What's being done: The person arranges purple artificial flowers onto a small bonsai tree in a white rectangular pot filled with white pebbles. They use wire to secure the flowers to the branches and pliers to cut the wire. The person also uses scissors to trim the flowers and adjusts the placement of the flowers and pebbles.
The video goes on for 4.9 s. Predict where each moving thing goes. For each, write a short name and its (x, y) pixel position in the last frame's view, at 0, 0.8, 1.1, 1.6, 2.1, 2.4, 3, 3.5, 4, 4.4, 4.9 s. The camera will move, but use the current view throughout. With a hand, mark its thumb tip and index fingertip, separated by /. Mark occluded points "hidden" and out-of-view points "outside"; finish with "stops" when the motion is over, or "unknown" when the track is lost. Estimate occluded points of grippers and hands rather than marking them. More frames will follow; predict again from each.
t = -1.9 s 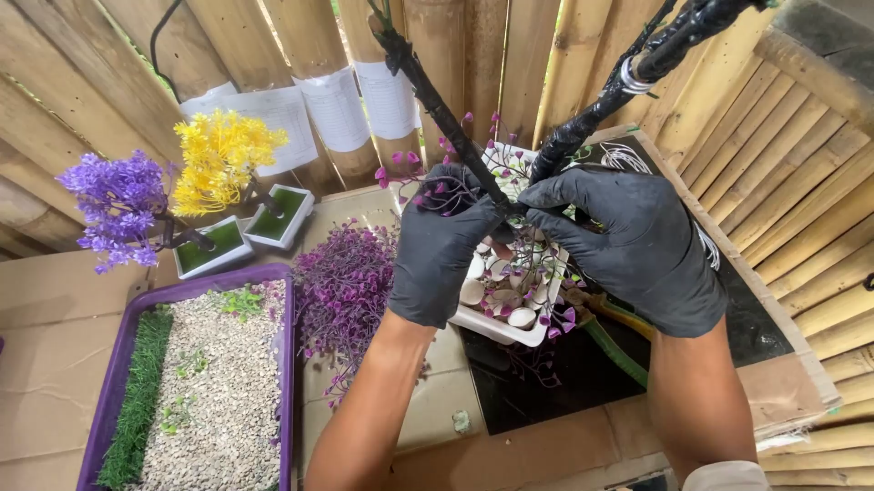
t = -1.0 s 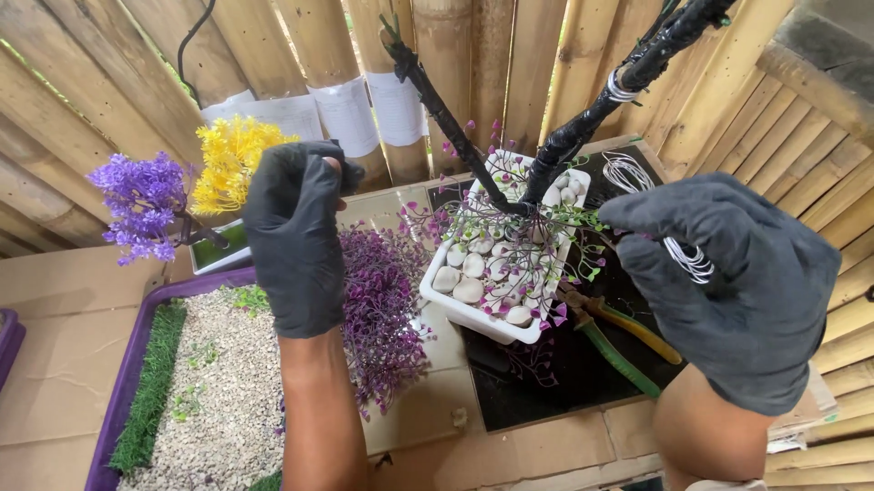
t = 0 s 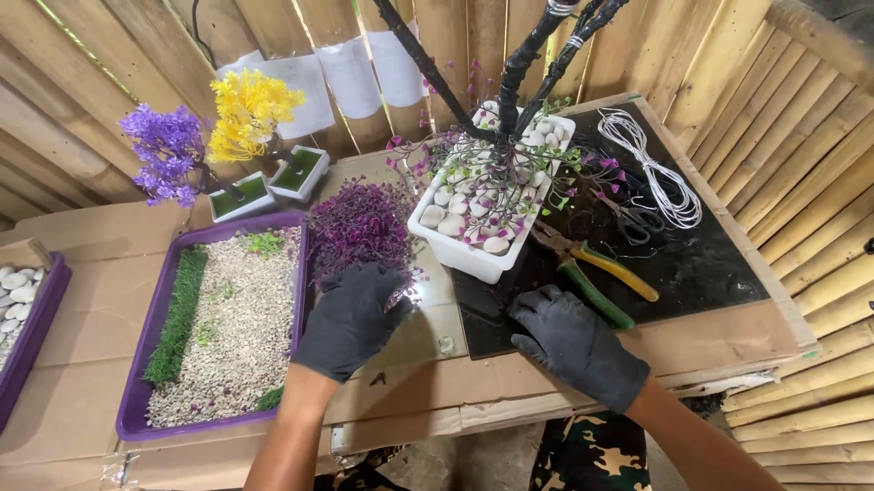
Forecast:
purple flower sprig: hidden hidden (377, 299) (395, 300) (407, 308) (391, 309) (363, 54) (377, 43) (366, 42) (397, 76) (462, 86)
left hand: (410, 301)/(403, 285) (384, 275)/(385, 268) (374, 268)/(371, 261) (404, 273)/(400, 268) (399, 317)/(407, 310) (372, 318)/(376, 319) (391, 129)/(399, 120) (392, 100)/(423, 82) (366, 109)/(375, 95) (386, 136)/(391, 126) (426, 137)/(433, 117)
right hand: (506, 337)/(515, 315) (462, 354)/(463, 335) (402, 331)/(402, 275) (414, 294)/(411, 291) (431, 298)/(429, 286) (432, 317)/(427, 270) (518, 160)/(519, 144) (461, 120)/(453, 77) (456, 114)/(446, 75) (449, 114)/(460, 96) (471, 119)/(472, 97)

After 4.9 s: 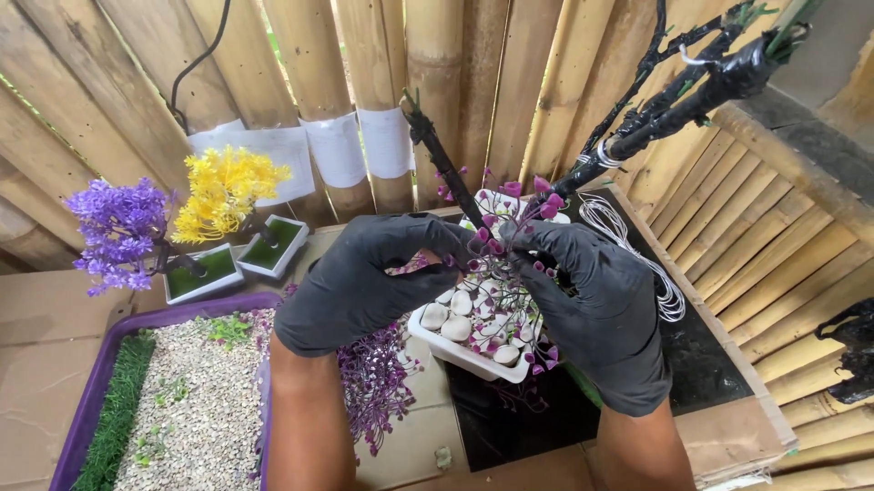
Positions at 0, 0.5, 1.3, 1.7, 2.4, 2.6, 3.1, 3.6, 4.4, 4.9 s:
purple flower sprig: (505, 225) (507, 237) (511, 208) (478, 165) (429, 134) (437, 127) (470, 150) (465, 174) (534, 268) (500, 262)
left hand: (464, 275)/(474, 256) (474, 266)/(476, 255) (469, 265)/(473, 250) (469, 227)/(469, 208) (445, 209)/(448, 195) (439, 216)/(447, 207) (447, 227)/(453, 208) (435, 228)/(446, 221) (500, 287)/(504, 288) (467, 264)/(478, 255)
right hand: (512, 257)/(514, 235) (512, 255)/(508, 230) (518, 266)/(513, 232) (491, 251)/(496, 222) (490, 257)/(485, 213) (483, 263)/(477, 215) (477, 264)/(472, 219) (490, 270)/(488, 217) (535, 290)/(557, 274) (513, 259)/(511, 230)

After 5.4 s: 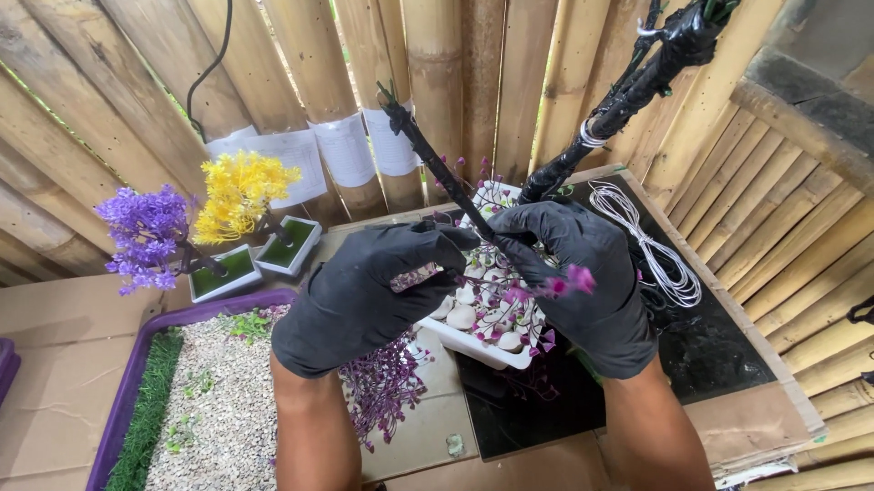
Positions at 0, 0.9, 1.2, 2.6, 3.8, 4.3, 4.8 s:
purple flower sprig: (539, 284) (544, 285) (514, 315) stops
black-handled scissors: hidden hidden hidden (646, 300) (666, 240) (583, 205) (573, 201)
left hand: (456, 277)/(467, 270) (462, 267)/(475, 246) (442, 285)/(450, 264) (430, 398)/(423, 394) (487, 237)/(492, 229) stops
right hand: (496, 251)/(500, 223) (501, 239)/(496, 226) (606, 249)/(631, 233) (642, 291)/(661, 281) (662, 245)/(688, 192) (611, 173)/(593, 210) (609, 167)/(567, 194)

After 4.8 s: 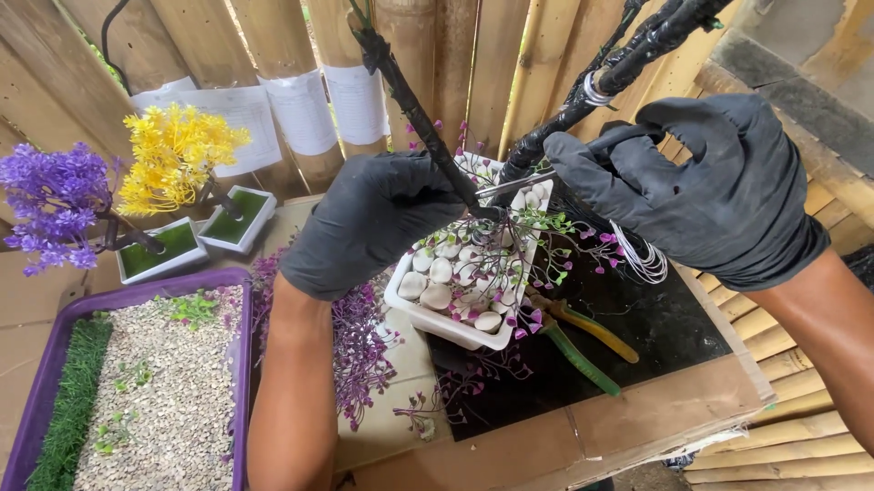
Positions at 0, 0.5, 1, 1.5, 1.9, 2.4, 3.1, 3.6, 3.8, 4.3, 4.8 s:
black-handled scissors: (563, 172) (564, 175) (564, 171) (568, 173) (572, 180) (549, 253) (631, 331) (600, 298) (597, 294) (588, 304) (503, 266)
right hand: (602, 135)/(561, 162) (563, 148)/(569, 166) (587, 138)/(542, 132) (653, 120)/(553, 133) (655, 138)/(561, 139) (546, 285)/(552, 233) (637, 369)/(622, 309) (600, 306)/(604, 288) (608, 306)/(602, 281) (585, 351)/(565, 281) (504, 320)/(494, 257)

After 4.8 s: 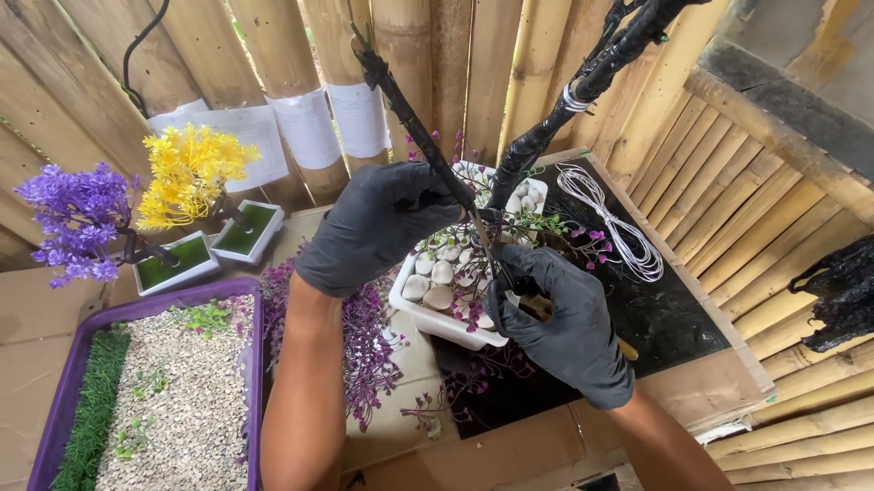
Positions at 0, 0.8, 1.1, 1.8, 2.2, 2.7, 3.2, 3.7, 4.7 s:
black-handled scissors: (497, 266) (495, 259) (498, 259) (501, 253) (518, 285) (508, 260) (504, 259) (509, 260) (620, 290)
right hand: (499, 317)/(488, 258) (486, 300)/(485, 246) (498, 298)/(501, 247) (486, 303)/(515, 251) (511, 319)/(508, 271) (528, 296)/(518, 251) (504, 307)/(514, 244) (506, 302)/(518, 253) (620, 309)/(633, 304)

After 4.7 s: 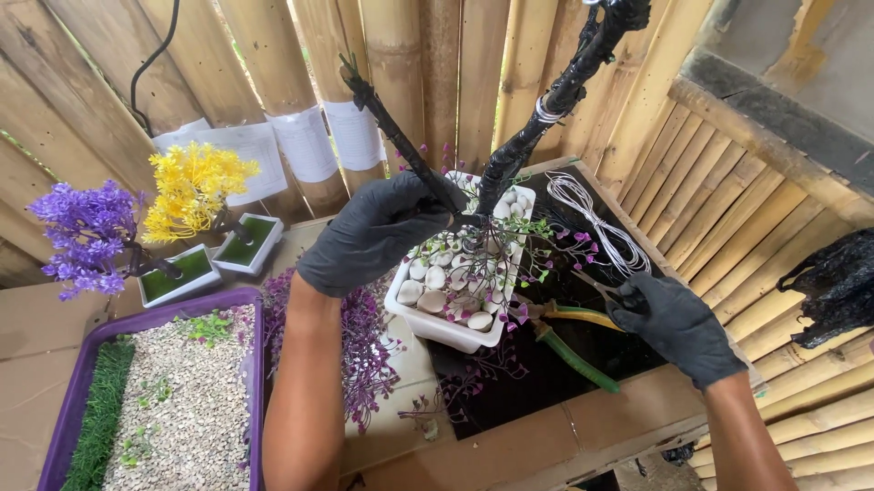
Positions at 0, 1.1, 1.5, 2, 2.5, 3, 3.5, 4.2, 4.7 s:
black-handled scissors: (608, 291) (584, 287) (584, 287) (584, 287) hidden hidden hidden hidden hidden
pliers with green and yellow handles: (560, 330) (561, 329) (604, 337) (652, 364) (561, 276) (542, 246) (535, 249) (533, 253) (539, 260)
left hand: (450, 220)/(463, 202) (450, 215)/(459, 203) (448, 215)/(455, 206) (450, 217)/(449, 221) (456, 220)/(460, 206) (451, 217)/(455, 210) (447, 214)/(449, 205) (450, 208)/(450, 202) (455, 214)/(458, 199)
right hand: (609, 309)/(622, 304) (561, 348)/(575, 340) (617, 367)/(629, 353) (650, 417)/(625, 405) (561, 328)/(574, 302) (541, 294)/(559, 268) (533, 285)/(550, 274) (546, 303)/(556, 293) (543, 308)/(563, 275)

